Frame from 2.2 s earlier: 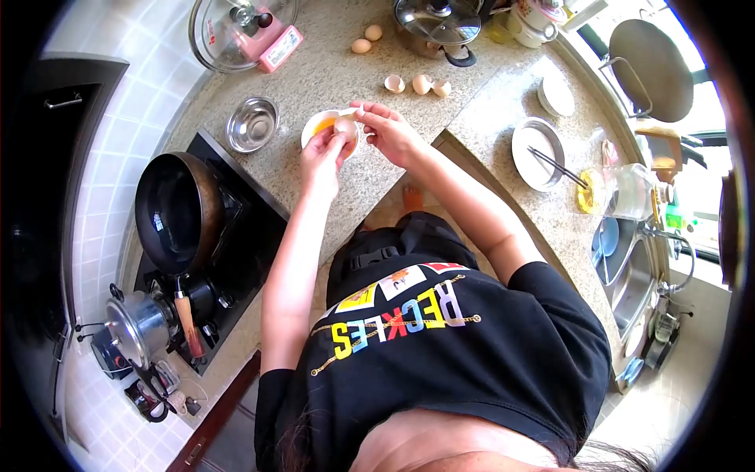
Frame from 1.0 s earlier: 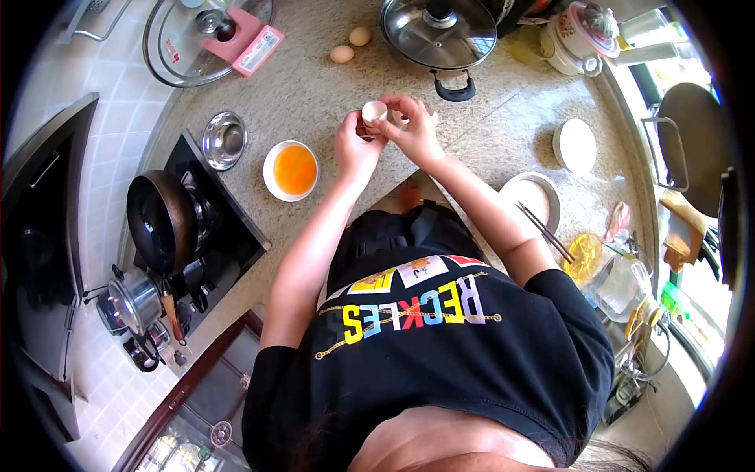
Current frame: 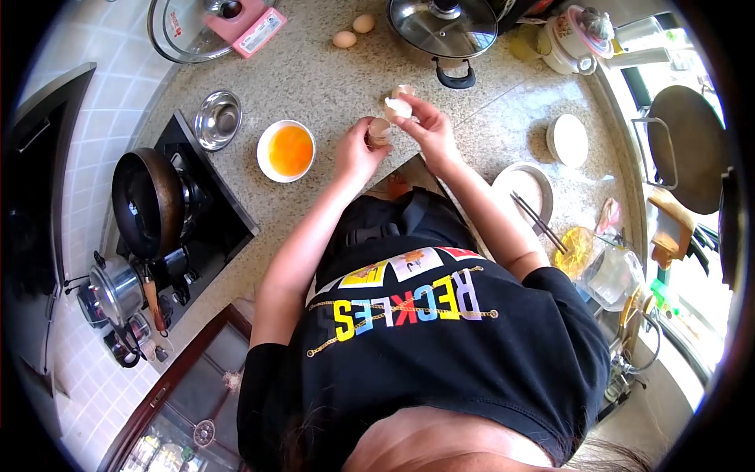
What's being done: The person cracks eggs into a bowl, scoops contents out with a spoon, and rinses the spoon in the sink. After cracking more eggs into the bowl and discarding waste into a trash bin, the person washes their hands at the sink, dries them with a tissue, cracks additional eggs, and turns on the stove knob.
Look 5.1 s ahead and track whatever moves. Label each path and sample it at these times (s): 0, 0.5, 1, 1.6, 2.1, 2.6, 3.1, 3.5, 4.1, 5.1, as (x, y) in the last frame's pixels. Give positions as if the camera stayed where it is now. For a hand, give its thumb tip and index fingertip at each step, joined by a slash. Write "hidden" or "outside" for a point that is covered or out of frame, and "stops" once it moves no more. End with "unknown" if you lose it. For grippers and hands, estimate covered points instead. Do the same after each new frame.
cracked eggshell: (379, 129) (382, 143) (372, 139) (389, 150) hidden hidden hidden hidden hidden hidden
cracked eggshell: (377, 140) (381, 152) (373, 146) (388, 158) hidden hidden hidden hidden hidden hidden
cracked eggshell: (398, 109) (383, 135) (372, 131) hidden hidden hidden hidden hidden hidden hidden
cracked eggshell: (403, 93) (403, 93) (403, 98) (393, 129) (449, 234) (493, 358) (488, 428) (497, 433) (505, 408) hidden
left hand: (389, 145)/(374, 123) (395, 152)/(377, 113) (387, 146)/(370, 122) (403, 165)/(390, 137) (438, 258)/(450, 233) (479, 369)/(504, 361) (487, 427)/(500, 423) (518, 419)/(520, 416) (527, 414)/(529, 410) (537, 417)/(538, 413)
right hand: (398, 120)/(402, 99) (383, 145)/(384, 124) (400, 111)/(410, 89) (394, 147)/(399, 117) (447, 260)/(463, 247) (487, 374)/(504, 377) (491, 433)/(493, 434) (502, 435)/(500, 436) (510, 409)/(508, 411) (520, 423)/(522, 421)

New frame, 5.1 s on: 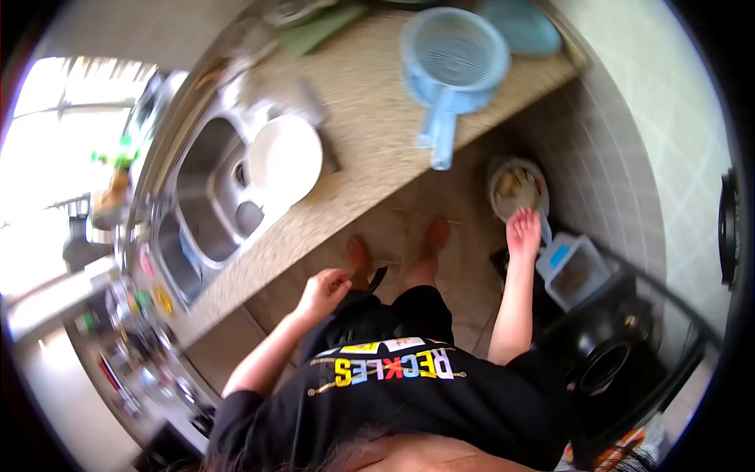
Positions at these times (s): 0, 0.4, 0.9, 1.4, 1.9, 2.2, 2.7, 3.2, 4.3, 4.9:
chrome faucet handle: (153, 204) (153, 204) (160, 206) (148, 219) (148, 219) (148, 219) (142, 220) (132, 233) hidden hidden
left hand: (347, 283)/(345, 275) (176, 273)/(175, 270) (146, 218)/(133, 211) (176, 223)/(179, 214) (181, 219)/(186, 211) (163, 230)/(166, 226) (146, 212)/(147, 208) (212, 252)/(213, 255) (366, 321)/(372, 309) (401, 440)/(422, 431)
right hand: (535, 213)/(528, 210) (289, 250)/(269, 260) (179, 255)/(183, 256) (167, 219)/(170, 219) (169, 243)/(176, 226) (185, 219)/(192, 223) (186, 232)/(186, 223) (217, 278)/(221, 269) unknown

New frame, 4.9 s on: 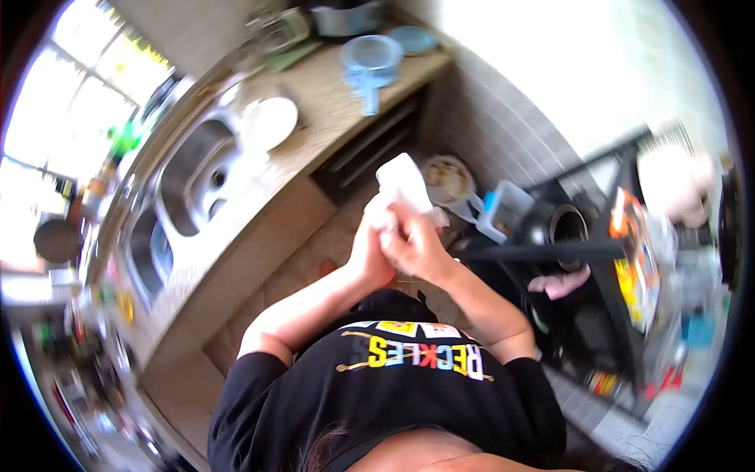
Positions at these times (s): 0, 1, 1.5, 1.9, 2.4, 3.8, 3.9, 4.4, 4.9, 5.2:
white tissue: (402, 189) (207, 412) (187, 417) (181, 430) (180, 413) (155, 434) (150, 431) (146, 424) (130, 396) (129, 400)
left hand: (388, 218)/(405, 212) (207, 405)/(206, 400) (185, 429)/(179, 417) (177, 434)/(175, 424) (171, 425)/(177, 420) (153, 439)/(152, 437) (150, 441)/(146, 438) (156, 449)/(153, 452) (184, 467)/(183, 464) (188, 469)/(188, 466)
right hand: (385, 238)/(384, 229) (192, 419)/(194, 413) (194, 433)/(185, 426) (165, 421)/(165, 414) (196, 419)/(200, 416) (152, 441)/(158, 443) (148, 436)/(154, 438) (136, 426)/(140, 427) (132, 401)/(126, 398) (134, 406)/(131, 405)

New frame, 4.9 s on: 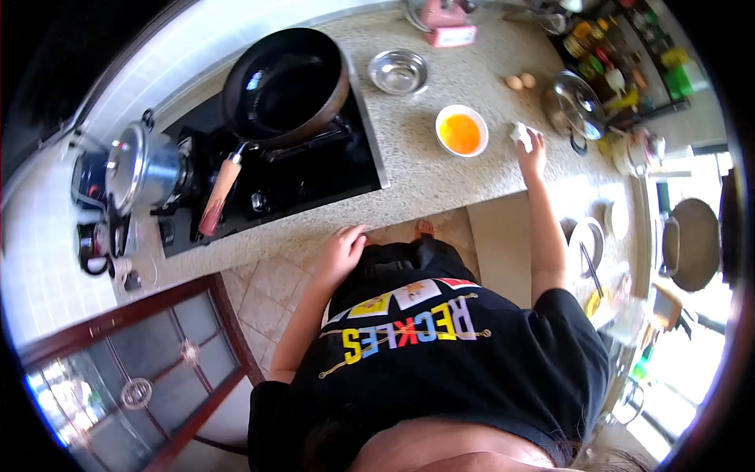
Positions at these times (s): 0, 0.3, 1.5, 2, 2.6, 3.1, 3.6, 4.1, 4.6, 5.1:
brown egg: (514, 83) (514, 83) (506, 80) (511, 186) (511, 192) (521, 194) (515, 155) (481, 108) (471, 108) (464, 115)
left hand: (363, 239)/(365, 226) (353, 239)/(357, 231) (435, 204)/(433, 195) (436, 201)/(440, 193) (434, 213)/(439, 206) (430, 209)/(435, 201) (466, 165)/(470, 158) (487, 108)/(487, 96) (477, 113)/(472, 102) (468, 121)/(464, 107)
right hand: (518, 142)/(527, 129) (516, 156)/(521, 147) (506, 84)/(509, 76) (510, 188)/(516, 180) (509, 196)/(522, 189) (517, 197)/(529, 189) (529, 157)/(518, 150) (501, 102)/(484, 101) (484, 114)/(478, 103) (478, 122)/(474, 106)

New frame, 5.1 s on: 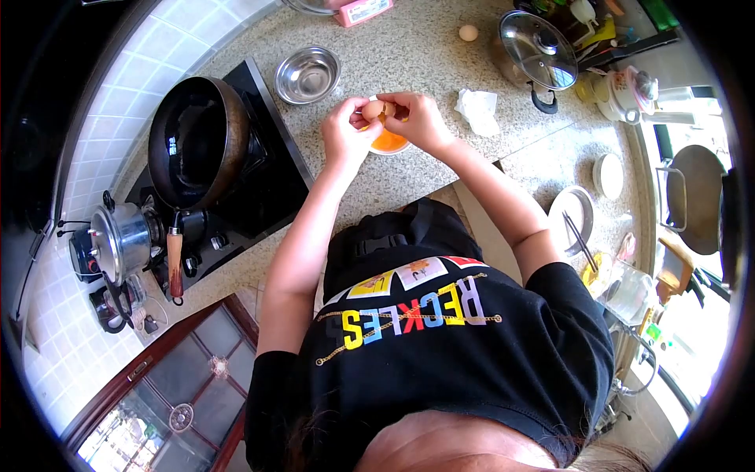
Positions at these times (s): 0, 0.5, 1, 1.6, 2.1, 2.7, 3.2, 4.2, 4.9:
brown egg: (377, 110) (365, 100) (362, 114) (369, 111) (406, 98) (448, 64) (443, 75) stops
brown egg: (468, 33) (468, 33) (468, 33) (468, 33) (468, 33) (468, 33) (465, 32) (479, 182) (472, 177)
left hand: (378, 120)/(369, 105) (367, 115)/(364, 94) (362, 123)/(358, 103) (359, 116)/(362, 111) (397, 107)/(402, 100) (353, 142)/(354, 136) (363, 164)/(365, 157) (375, 198)/(379, 194) (364, 210)/(369, 205)
right hand: (388, 119)/(382, 99) (400, 112)/(386, 90) (403, 121)/(395, 100) (412, 97)/(409, 88) (414, 101)/(406, 88) (448, 61)/(454, 53) (467, 43)/(462, 29) (469, 185)/(484, 174) (465, 181)/(482, 172)

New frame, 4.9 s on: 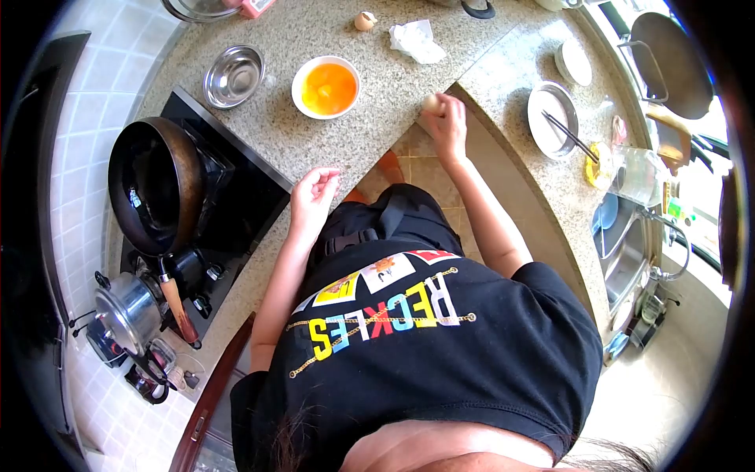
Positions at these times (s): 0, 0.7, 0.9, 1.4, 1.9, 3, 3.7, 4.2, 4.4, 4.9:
brown egg: (433, 105) (397, 81) (348, 67) (308, 77) (306, 71) (302, 79) (306, 78) (305, 77) (313, 77) (355, 31)
left hand: (335, 179)/(338, 173) (334, 127)/(333, 113) (324, 81)/(315, 53) (306, 82)/(299, 67) (310, 77)/(300, 68) (311, 92)/(294, 75) (309, 90)/(298, 66) (310, 95)/(303, 70) (310, 93)/(303, 72) (349, 49)/(349, 44)
right hand: (428, 112)/(442, 96) (406, 72)/(390, 72) (362, 48)/(340, 65) (306, 51)/(311, 80) (320, 72)/(312, 62) (329, 78)/(315, 63) (337, 68)/(326, 54) (345, 73)/(335, 59) (347, 69)/(338, 54) (363, 28)/(356, 19)

